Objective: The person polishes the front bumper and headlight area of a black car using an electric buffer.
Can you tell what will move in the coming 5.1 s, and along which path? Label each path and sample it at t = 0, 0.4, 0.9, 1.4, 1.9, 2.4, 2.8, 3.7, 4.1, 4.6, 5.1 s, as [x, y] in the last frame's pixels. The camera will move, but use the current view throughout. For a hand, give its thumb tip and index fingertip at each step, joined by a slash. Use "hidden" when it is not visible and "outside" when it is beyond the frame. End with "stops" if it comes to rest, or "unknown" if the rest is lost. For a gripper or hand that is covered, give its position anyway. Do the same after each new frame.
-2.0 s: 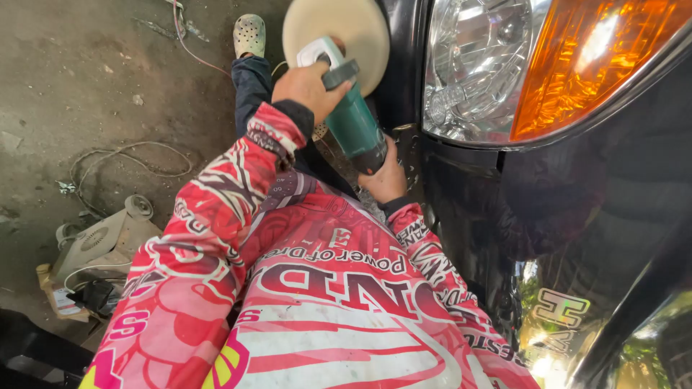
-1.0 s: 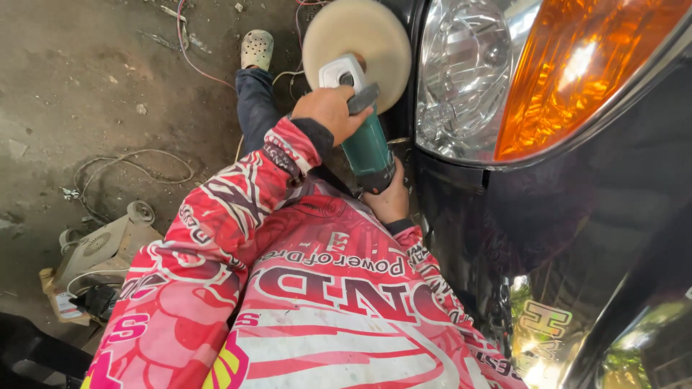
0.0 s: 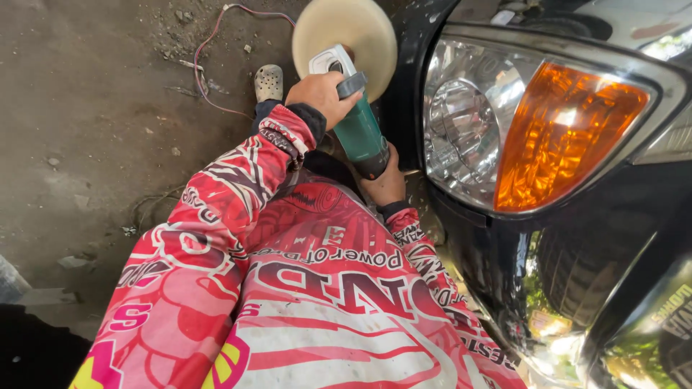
teal electric buffer with round cream pad: [346, 92] [360, 143] [361, 85] [365, 17] outside outside [363, 15] outside outside outside [361, 39]
left hand: [360, 95]/[343, 92] [373, 157]/[356, 151] [379, 90]/[363, 84] [388, 8]/[371, 8] outside outside outside outside outside outside [376, 35]/[351, 25]
right hand: [365, 176]/[390, 140] [365, 214]/[396, 184] [367, 181]/[401, 146] [365, 140]/[403, 107] [360, 117]/[399, 86] [371, 99]/[419, 70] [353, 138]/[397, 108] [355, 74]/[403, 52] [351, 73]/[402, 52] [357, 93]/[410, 70] [355, 154]/[396, 125]

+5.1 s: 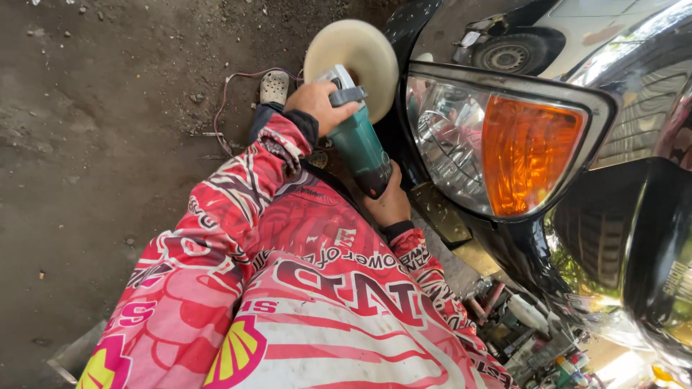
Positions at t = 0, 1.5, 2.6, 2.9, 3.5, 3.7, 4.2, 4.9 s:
teal electric buffer with round cream pad: [347, 106] [347, 130] [367, 193] [353, 155] [344, 163] [350, 181] [352, 180] [356, 180]
left hand: [357, 108]/[336, 102] [368, 144]/[350, 135] [383, 230]/[374, 211] [366, 188]/[355, 169] [345, 199]/[340, 181] [347, 224]/[345, 207] stops
right hand: [368, 194]/[397, 160] [353, 204]/[382, 177] [322, 246]/[351, 235] [305, 213]/[338, 203] [295, 212]/[327, 206] [289, 216]/[319, 217] [297, 218]/[325, 216] [308, 209]/[330, 218]

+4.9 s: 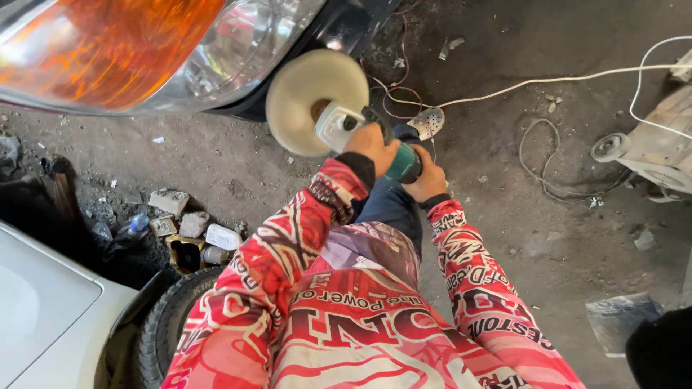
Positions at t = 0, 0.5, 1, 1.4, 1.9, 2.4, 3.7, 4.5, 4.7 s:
teal electric buffer with round cream pad: [348, 130] [385, 102] [399, 66] [389, 70] [322, 142] [359, 103] [273, 173] [350, 120] [374, 99]
left hand: [398, 140]/[381, 139] [437, 104]/[419, 105] [449, 56]/[434, 58] [437, 59]/[425, 62] [350, 133]/[340, 138] [391, 92]/[379, 96] [283, 177]/[279, 178] [393, 127]/[384, 126] [425, 108]/[415, 106]
right hand: [397, 176]/[413, 144] [445, 158]/[457, 119] [480, 122]/[490, 78] [474, 123]/[482, 79] [409, 161]/[402, 125] [456, 141]/[452, 100] [366, 187]/[351, 154] [414, 174]/[426, 138] [425, 168]/[444, 131]

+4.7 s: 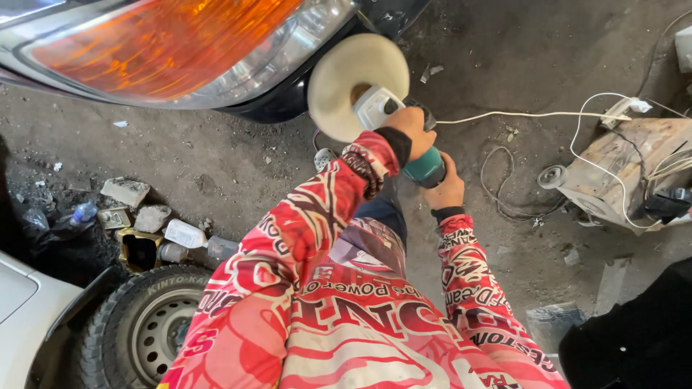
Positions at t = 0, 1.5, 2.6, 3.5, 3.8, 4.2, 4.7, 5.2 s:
teal electric buffer with round cream pad: [384, 116] [308, 172] [392, 123] [385, 131] [432, 81] [376, 140] [294, 174] [343, 155]
left hand: [433, 131]/[422, 128] [339, 187]/[328, 182] [368, 155]/[353, 143] [374, 155]/[373, 147] [397, 114]/[401, 113] [350, 167]/[353, 158] [279, 200]/[290, 188] [323, 188]/[327, 171]
right hand: [420, 183]/[441, 152] [373, 192]/[370, 163] [427, 164]/[441, 135] [430, 153]/[442, 118] [450, 143]/[460, 113] [419, 169]/[428, 130] [358, 180]/[341, 144] [401, 166]/[392, 125]

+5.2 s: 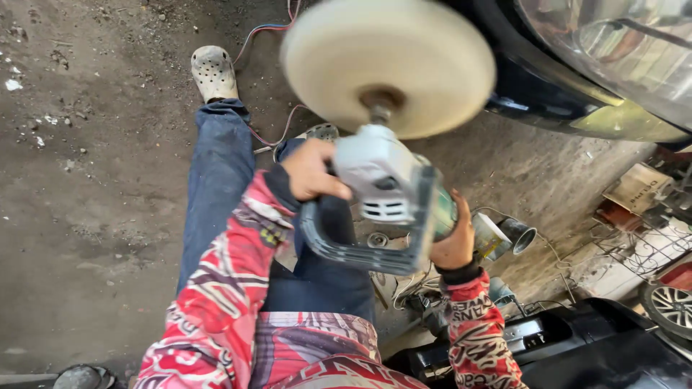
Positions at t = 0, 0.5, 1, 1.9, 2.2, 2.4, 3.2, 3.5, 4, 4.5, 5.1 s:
teal electric buffer with round cream pad: [384, 162] [362, 145] outside outside outside outside outside outside outside outside outside
left hand: [349, 197]/[362, 170] [321, 177]/[322, 143] outside outside/[245, 11] outside outside outside outside outside outside outside
right hand: [416, 228]/[457, 190] [397, 228]/[443, 182] [337, 158]/[399, 91] [317, 169]/[366, 72] [316, 159]/[364, 42] [311, 148]/[364, 23] [191, 69]/outside [197, 76]/outside [213, 54]/outside [209, 168]/[299, 68] [253, 118]/[301, 67]

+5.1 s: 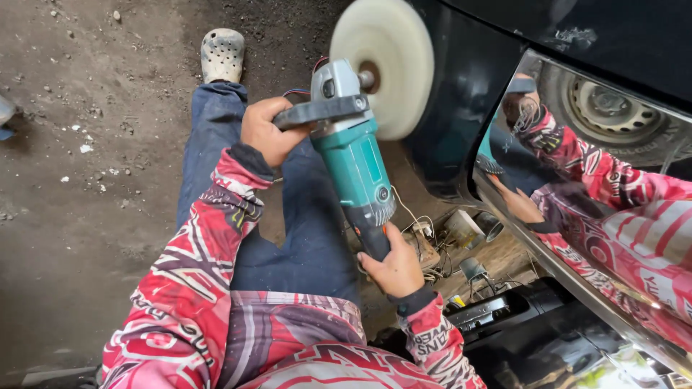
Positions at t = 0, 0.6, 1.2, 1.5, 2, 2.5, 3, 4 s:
teal electric buffer with round cream pad: [348, 117] [355, 129] [347, 136] [336, 130] [339, 114] [326, 88] [331, 131] [324, 73]
left hand: [312, 127]/[296, 125] [328, 140]/[307, 129] [307, 151]/[292, 145] [303, 142]/[292, 136] [309, 141]/[298, 132] [303, 94]/[299, 89] [304, 111]/[292, 86] [293, 54]/[284, 38]
right hand: [361, 257]/[379, 223] [339, 278]/[365, 239] [324, 262]/[350, 233] [315, 246]/[338, 222] [309, 214]/[328, 199] [296, 186]/[313, 180] [245, 223]/[271, 224] [279, 174]/[302, 169]

